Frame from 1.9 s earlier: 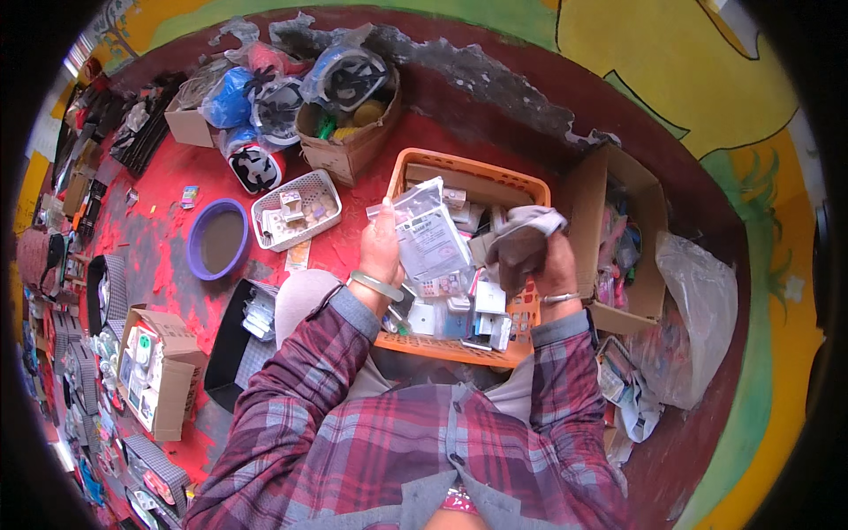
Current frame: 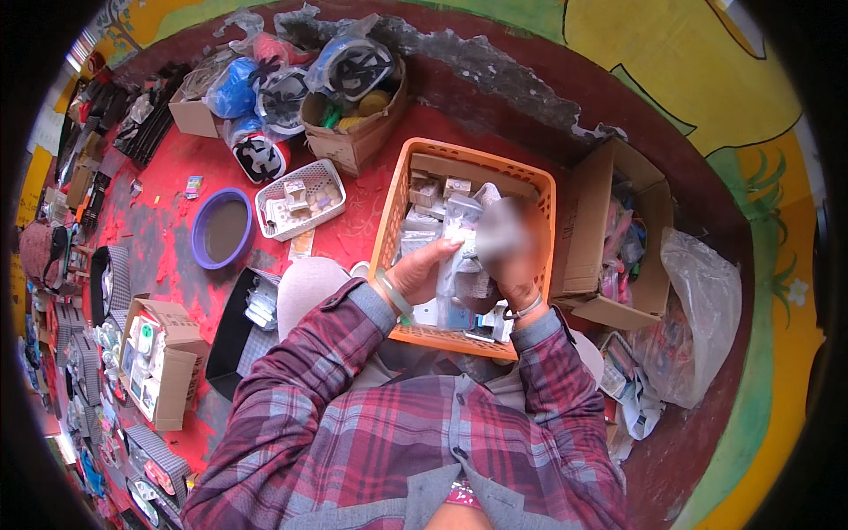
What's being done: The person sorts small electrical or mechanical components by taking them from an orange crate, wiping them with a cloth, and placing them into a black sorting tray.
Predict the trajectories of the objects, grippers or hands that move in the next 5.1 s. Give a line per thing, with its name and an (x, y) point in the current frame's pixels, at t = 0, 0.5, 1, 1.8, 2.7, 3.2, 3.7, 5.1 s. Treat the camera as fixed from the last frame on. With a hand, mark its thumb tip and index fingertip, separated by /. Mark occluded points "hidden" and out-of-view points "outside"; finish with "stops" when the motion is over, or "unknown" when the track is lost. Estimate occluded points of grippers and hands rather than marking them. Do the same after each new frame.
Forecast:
grey cloth: (504, 228) (465, 260) (480, 260) (537, 239) (552, 224) (446, 282) (498, 315) (497, 327)
bagged white switch plate with printed label: (460, 245) (451, 279) (461, 284) (449, 233) (449, 235) (437, 214) (215, 230) (254, 314)
left hand: (457, 239)/(485, 236) (471, 291)/(485, 280) (472, 295)/(481, 271) (445, 246)/(452, 219) (444, 242)/(453, 225) (433, 220)/(436, 199) (191, 244)/(196, 226) (272, 325)/(275, 327)
right hand: (482, 243)/(485, 214) (461, 270)/(466, 235) (483, 244)/(488, 233) (570, 226)/(541, 206) (609, 219)/(584, 199) (457, 253)/(447, 246) (521, 287)/(517, 278) (523, 297)/(515, 298)

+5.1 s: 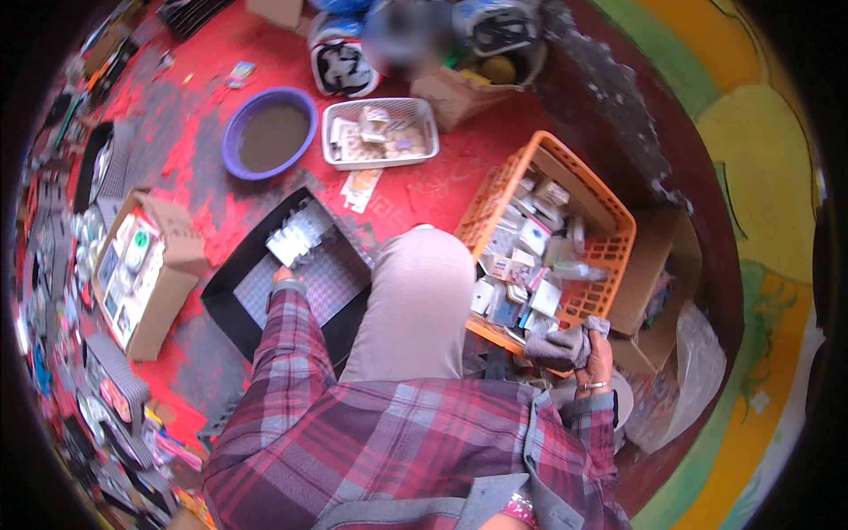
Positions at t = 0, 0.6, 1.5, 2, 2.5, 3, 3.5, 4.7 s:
grey cloth: (562, 344) (633, 353) (623, 350) (634, 355) (635, 339) (557, 309) (596, 280) (593, 288)
bagged white wall socket plate: (501, 242) (501, 242) (501, 242) (511, 231) (584, 294) (561, 290) (572, 303) (590, 291)
left hand: (289, 263)/(289, 265) (366, 106)/(374, 100) (481, 243)/(489, 227) (514, 244)/(512, 231) (590, 254)/(595, 259) (568, 279)/(576, 267) (579, 267)/(590, 280) (585, 300)/(595, 272)
right hand: (595, 326)/(586, 324) (644, 358)/(643, 340) (622, 335)/(614, 319) (638, 344)/(631, 322) (635, 331)/(635, 304) (558, 305)/(578, 272) (618, 280)/(599, 274) (618, 286)/(606, 271)

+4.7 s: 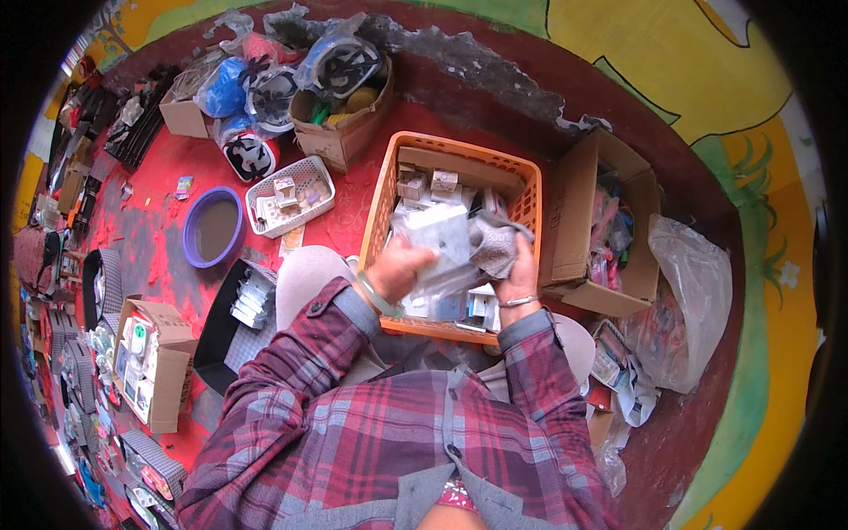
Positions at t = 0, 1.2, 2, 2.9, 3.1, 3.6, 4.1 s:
grey cloth: (494, 245) (454, 271) (451, 250) (535, 240) (499, 242) (458, 252) (483, 241)
bagged white wall socket plate: (441, 244) (421, 225) (427, 210) (422, 226) (425, 229) (435, 279) (454, 273)
left hand: (440, 255)/(450, 225) (402, 205)/(418, 190) (419, 229)/(409, 185) (413, 222)/(423, 206) (423, 230)/(430, 212) (450, 262)/(463, 248) (453, 262)/(465, 250)
right hand: (521, 232)/(502, 224) (463, 267)/(459, 252) (465, 236)/(460, 213) (567, 228)/(545, 213) (527, 240)/(505, 215) (471, 239)/(478, 236) (500, 230)/(502, 229)

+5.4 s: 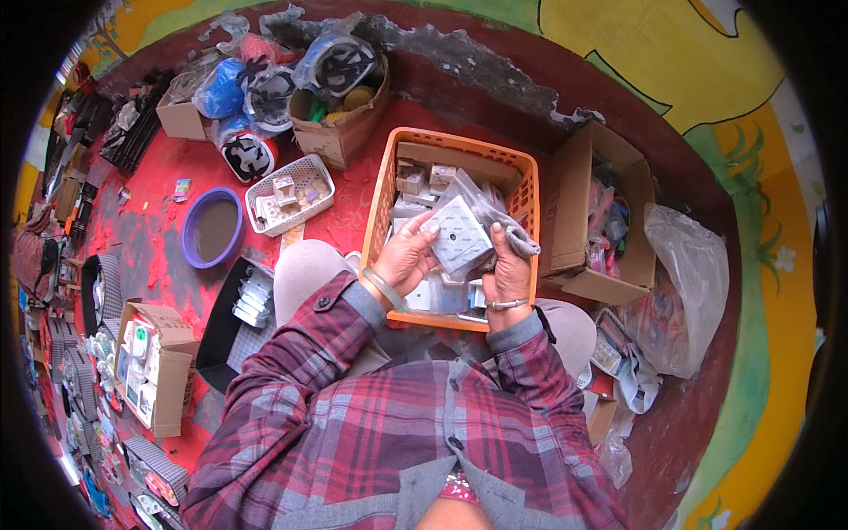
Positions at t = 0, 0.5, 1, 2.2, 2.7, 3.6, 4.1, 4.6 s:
grey cloth: (509, 231) (439, 255) (452, 241) (490, 282) (484, 292) (505, 287) (560, 258) (583, 276)
bagged white wall socket plate: (458, 236) (408, 219) (419, 256) (235, 356) (238, 325) (245, 314) stops
left hand: (433, 225)/(438, 215) (386, 203)/(422, 193) (414, 216)/(457, 222) (236, 359)/(236, 353) (254, 328)/(247, 324) (248, 340)/(248, 342) (278, 121)/(289, 113) (435, 224)/(424, 226)
right hand: (497, 227)/(503, 219) (426, 290)/(423, 267) (431, 273)/(446, 225) (535, 255)/(511, 257) (520, 262)/(500, 263) (549, 265)/(523, 262) (617, 268)/(585, 240) (597, 296)/(592, 268)

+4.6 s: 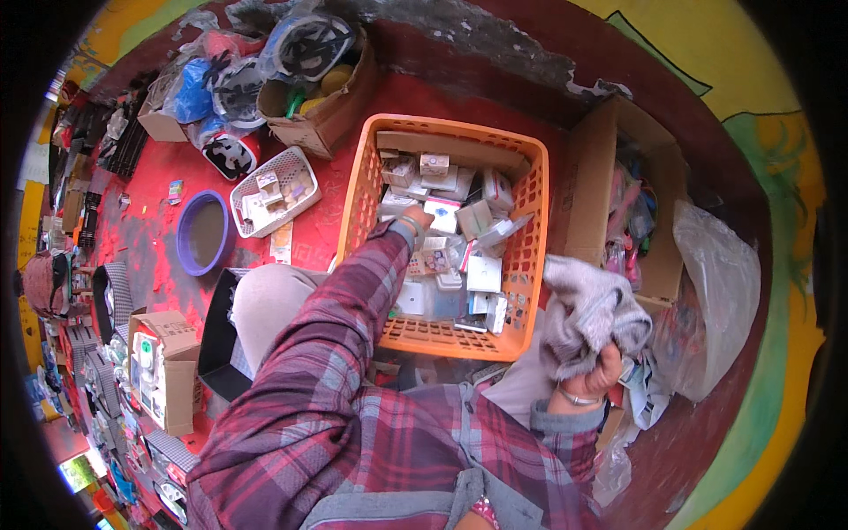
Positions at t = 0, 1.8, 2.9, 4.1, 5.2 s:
grey cloth: (590, 315) (420, 308) (533, 264) (489, 276) (448, 309)
bagged white square panel: (441, 215) hidden (489, 283) (461, 261) (450, 279)
left hand: (431, 216)/(420, 218) (421, 263)/(449, 260) (461, 315)/(467, 252) (452, 297)/(461, 248) (448, 308)/(468, 275)
right hand: (601, 346)/(603, 303) (430, 308)/(433, 256) (543, 254)/(522, 234) (511, 246)/(505, 230) (471, 289)/(492, 289)

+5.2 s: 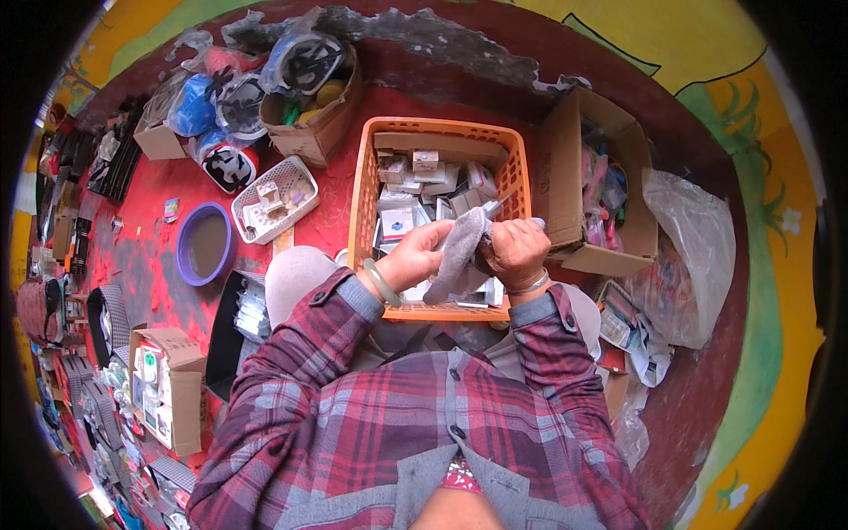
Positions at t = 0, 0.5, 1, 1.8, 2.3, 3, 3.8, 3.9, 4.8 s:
grey cloth: (461, 254) (548, 204) (473, 226) (503, 221) (508, 213) (510, 212) (515, 217) (503, 226) (515, 218)
bagged white square panel: (454, 245) (435, 198) (415, 171) (463, 233) (467, 239) (464, 238) (423, 188) (437, 199) (392, 177)
left hand: (461, 255)/(473, 229) (418, 204)/(425, 181) (399, 188)/(397, 155) (459, 231)/(460, 209) (458, 227)/(463, 221) (453, 226)/(464, 216) (389, 188)/(407, 169) (405, 196)/(420, 180) (370, 179)/(384, 165)
right hand: (478, 235)/(495, 232) (593, 196)/(563, 183) (517, 218)/(477, 198) (508, 209)/(496, 201) (505, 207)/(509, 198) (507, 201)/(505, 194) (538, 214)/(508, 191) (516, 214)/(489, 189) (556, 194)/(537, 199)

